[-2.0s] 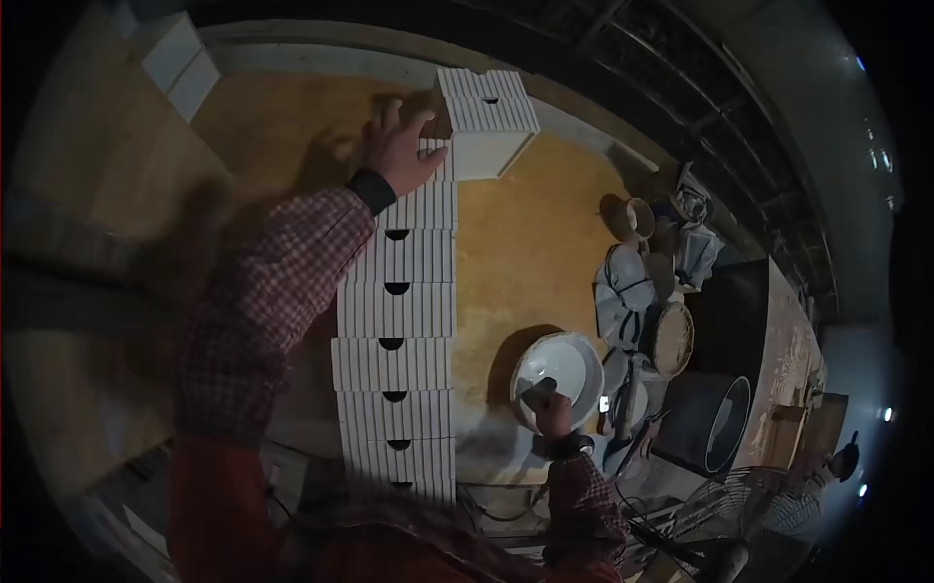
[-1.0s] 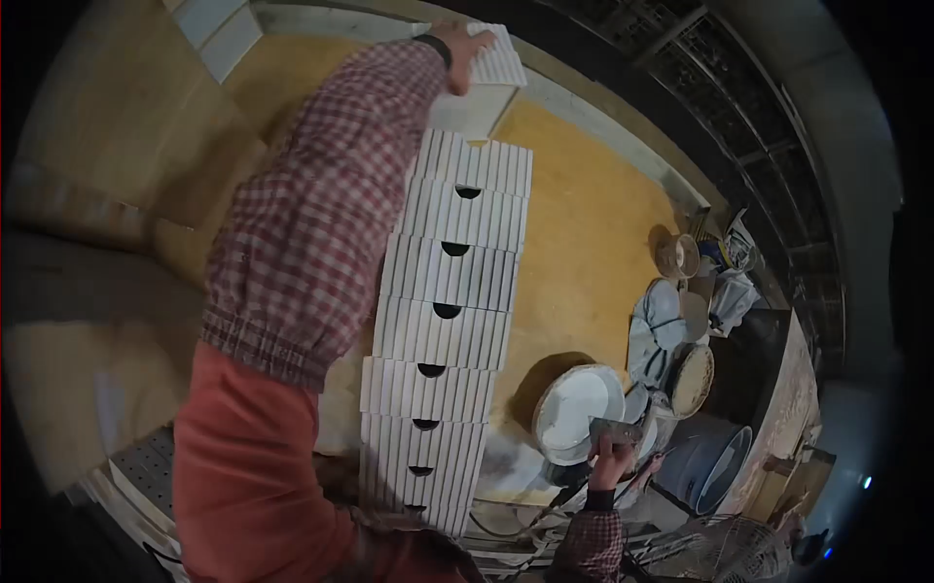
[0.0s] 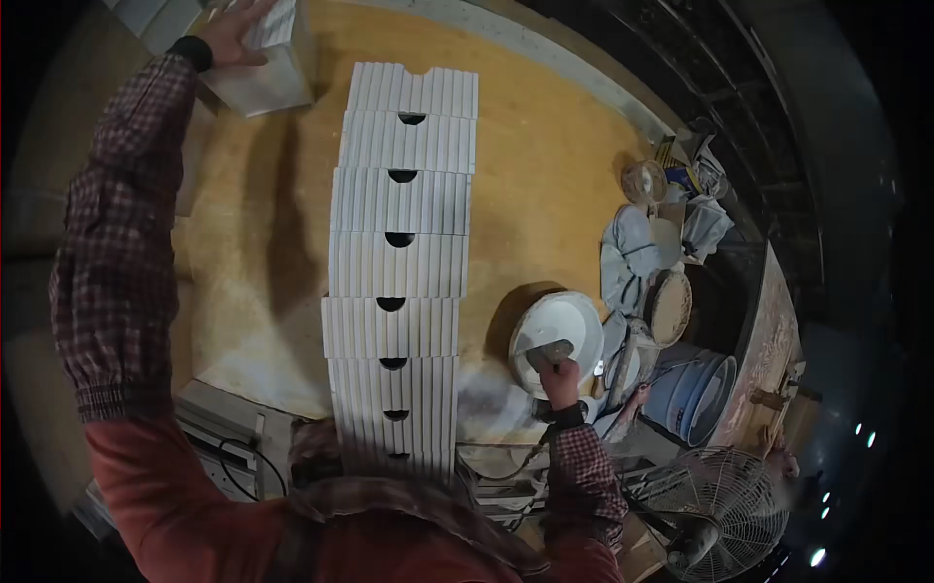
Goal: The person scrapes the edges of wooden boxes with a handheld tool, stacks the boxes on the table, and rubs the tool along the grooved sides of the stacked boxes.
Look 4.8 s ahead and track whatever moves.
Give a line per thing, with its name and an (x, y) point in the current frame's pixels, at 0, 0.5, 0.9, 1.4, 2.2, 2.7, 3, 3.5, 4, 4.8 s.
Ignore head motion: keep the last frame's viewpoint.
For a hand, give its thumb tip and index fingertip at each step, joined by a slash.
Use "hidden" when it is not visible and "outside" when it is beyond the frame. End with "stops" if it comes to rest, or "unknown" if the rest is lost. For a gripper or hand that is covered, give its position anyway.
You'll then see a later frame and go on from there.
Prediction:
white wooden box with grooved face: (263, 55) (242, 67) stops
putty-stained metal scraper: (549, 354) (544, 205) (503, 194) (515, 182) (517, 203) (515, 181) (545, 170) (543, 177) (503, 223) (498, 224)
left hand: (259, 57)/outside (422, 181)/(436, 146) (423, 181)/(439, 145) (423, 180)/(443, 151) (428, 180)/(451, 152) (426, 182)/(449, 153) (427, 185)/(455, 154) (431, 194)/(462, 150) (432, 193)/(450, 145) (435, 191)/(449, 173)
right hand: (540, 361)/(540, 367) (527, 208)/(523, 192) (508, 201)/(491, 166) (522, 187)/(495, 165) (517, 206)/(499, 181) (517, 184)/(494, 169) (527, 176)/(514, 164) (530, 177)/(516, 181) (495, 225)/(484, 198) (495, 225)/(481, 195)

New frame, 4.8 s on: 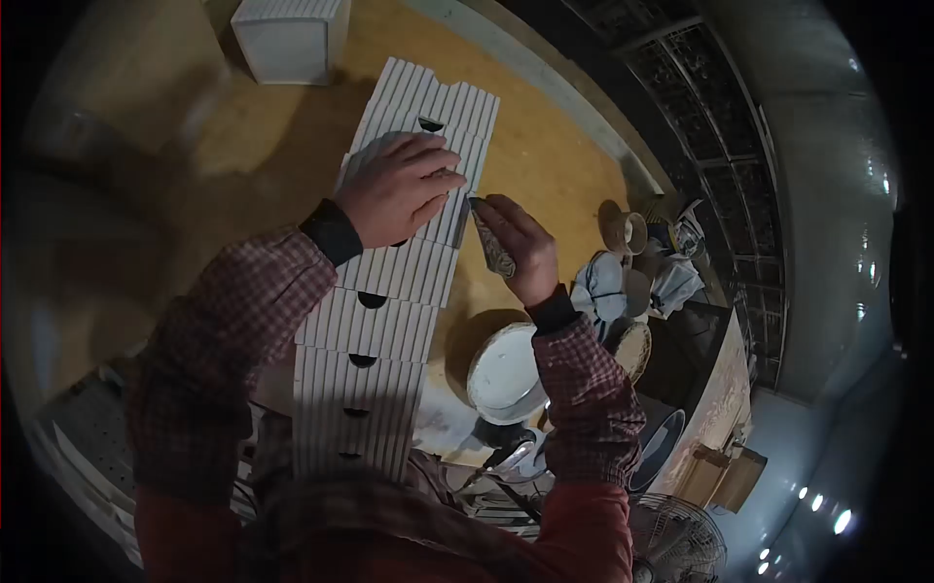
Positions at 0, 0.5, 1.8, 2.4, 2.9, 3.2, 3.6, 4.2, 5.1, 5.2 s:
putty-stained metal scraper: (492, 240) (547, 193) (528, 138) (532, 125) (532, 115) (535, 139) (530, 121) (559, 182) (525, 250) (509, 256)
left hand: (441, 196)/(458, 182) (441, 212)/(468, 196) (435, 197)/(463, 154) (432, 199)/(461, 154) (431, 198)/(462, 157) (434, 215)/(462, 173) (434, 209)/(462, 167) (479, 133)/(486, 115) (416, 247)/(445, 217) (415, 252)/(445, 222)
right hand: (489, 241)/(483, 210) (529, 193)/(521, 177) (528, 146)/(514, 118) (523, 136)/(513, 113) (523, 121)/(513, 108) (526, 149)/(513, 139) (519, 128)/(515, 124) (544, 183)/(539, 190) (511, 246)/(501, 229) (499, 250)/(491, 228)

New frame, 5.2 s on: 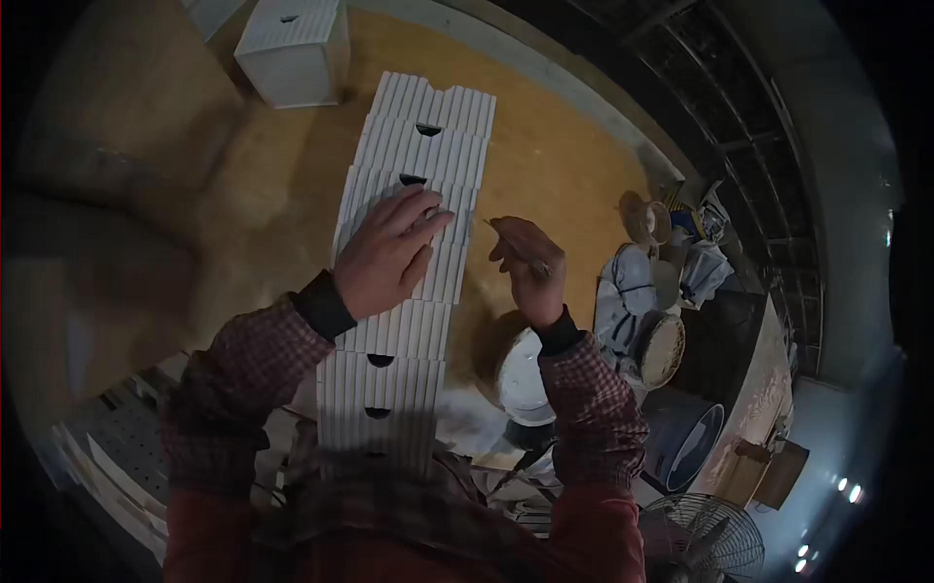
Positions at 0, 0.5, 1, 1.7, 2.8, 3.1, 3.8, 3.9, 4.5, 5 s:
putty-stained metal scraper: (518, 248) (490, 262) (506, 247) (501, 273) (488, 286) (493, 284) (525, 267) (529, 253) (517, 257) (504, 301)
left hand: (421, 248)/(448, 216) (427, 253)/(450, 212) (428, 256)/(453, 215) (430, 254)/(456, 215) (428, 255)/(457, 224) (428, 257)/(457, 229) (431, 256)/(458, 232) (431, 257)/(457, 233) (439, 258)/(461, 221) (423, 286)/(449, 254)
right hand: (508, 243)/(497, 220) (499, 259)/(485, 220) (499, 247)/(490, 214) (505, 267)/(491, 232) (498, 281)/(480, 254) (496, 283)/(480, 253) (509, 265)/(496, 244) (510, 251)/(499, 235) (509, 254)/(492, 247) (494, 298)/(487, 268)

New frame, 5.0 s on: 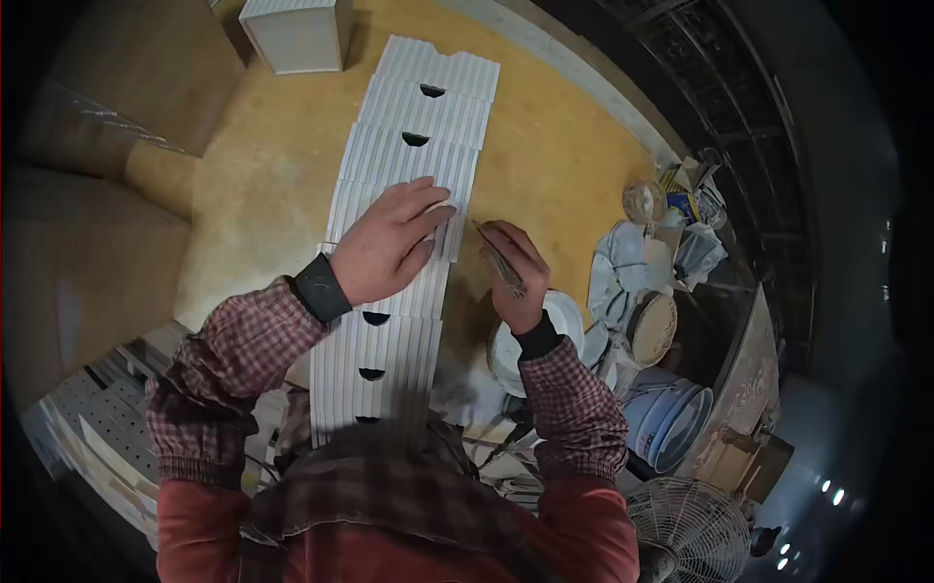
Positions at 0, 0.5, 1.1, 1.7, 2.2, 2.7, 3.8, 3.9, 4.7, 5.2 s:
putty-stained metal scraper: (501, 262) (478, 262) (502, 271) (472, 281) (516, 264) (497, 242) (520, 290) (518, 289) (501, 281) (470, 299)
left hand: (421, 243)/(448, 211) (425, 242)/(448, 210) (424, 239)/(453, 210) (423, 241)/(452, 213) (427, 246)/(454, 223) (420, 283)/(444, 254) (477, 305)/(446, 244) (468, 320)/(458, 274) (402, 308)/(416, 270) (404, 295)/(413, 258)
right hand: (491, 260)/(485, 228) (486, 260)/(470, 225) (489, 268)/(479, 239) (480, 276)/(466, 242) (498, 257)/(490, 236) (482, 239)/(464, 238) (514, 286)/(498, 278) (505, 288)/(492, 280) (483, 277)/(481, 251) (482, 296)/(467, 261)

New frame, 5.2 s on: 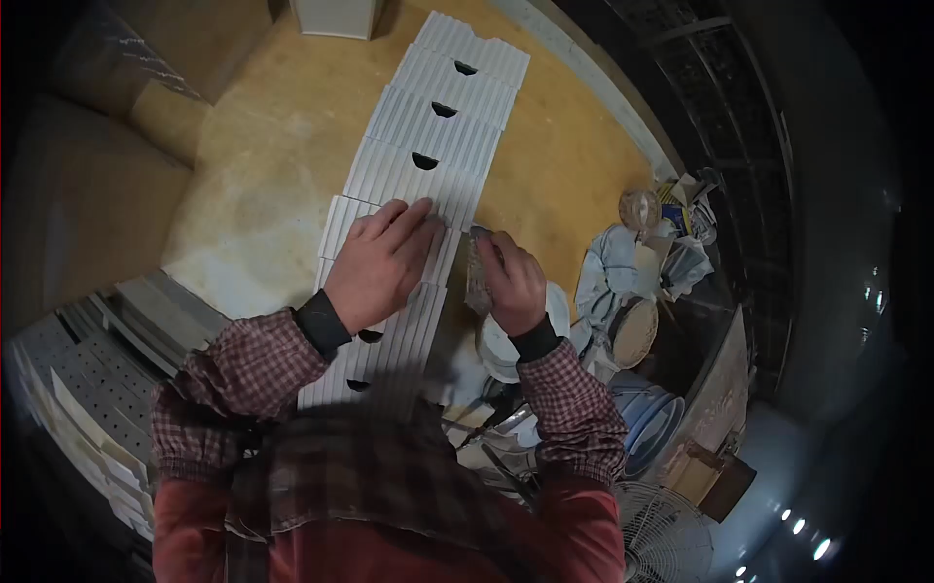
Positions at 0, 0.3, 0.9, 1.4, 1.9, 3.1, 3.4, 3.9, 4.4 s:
putty-stained metal scraper: (479, 271) (482, 264) (497, 269) (479, 271) (490, 276) (530, 241) (504, 262) (504, 233) (505, 267)
left hand: (416, 259)/(431, 222) (416, 259)/(434, 225) (421, 261)/(440, 223) (417, 258)/(439, 222) (421, 256)/(442, 219) (426, 255)/(450, 222) (424, 257)/(450, 226) (432, 256)/(458, 224) (409, 238)/(433, 207)
right hand: (489, 270)/(481, 234) (489, 264)/(482, 227) (494, 263)/(486, 235) (488, 272)/(481, 238) (495, 269)/(485, 236) (513, 240)/(509, 227) (501, 265)/(493, 239) (490, 228)/(479, 223) (493, 265)/(479, 258)

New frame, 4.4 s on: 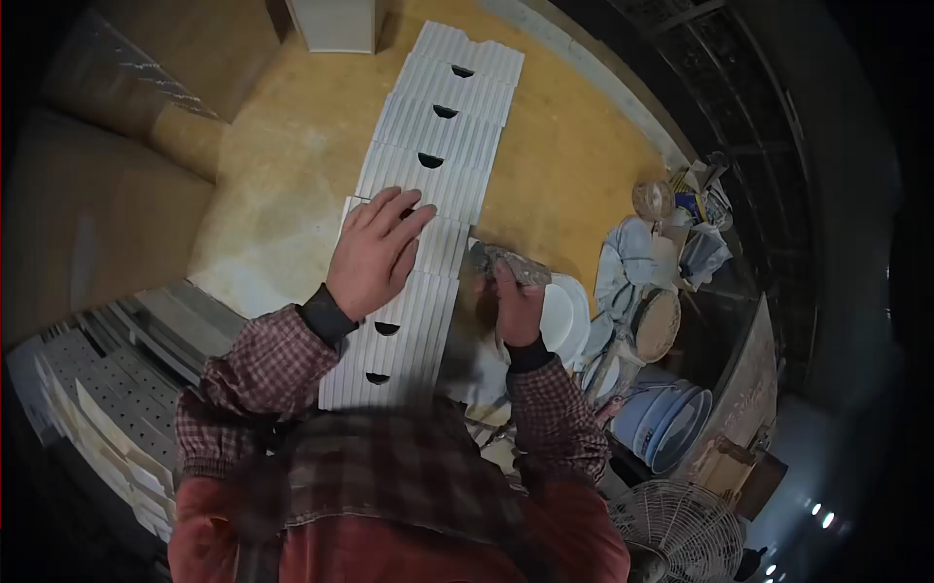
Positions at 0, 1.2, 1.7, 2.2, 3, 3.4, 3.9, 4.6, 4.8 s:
putty-stained metal scraper: (509, 265) (488, 284) (492, 276) (501, 285) (479, 284) (485, 272) (476, 296) (481, 288) (494, 294)
left hand: (409, 242)/(430, 210) (410, 248)/(432, 213) (414, 252)/(436, 224) (415, 252)/(445, 232) (413, 265)/(437, 239) (414, 262)/(445, 234) (414, 258)/(439, 234) (424, 254)/(454, 228) (425, 256)/(448, 230)
right hand: (497, 264)/(483, 258) (488, 286)/(483, 252) (492, 276)/(481, 251) (499, 285)/(487, 260) (487, 283)/(473, 253) (481, 273)/(472, 243) (480, 295)/(465, 266) (479, 292)/(471, 258) (484, 299)/(475, 266)

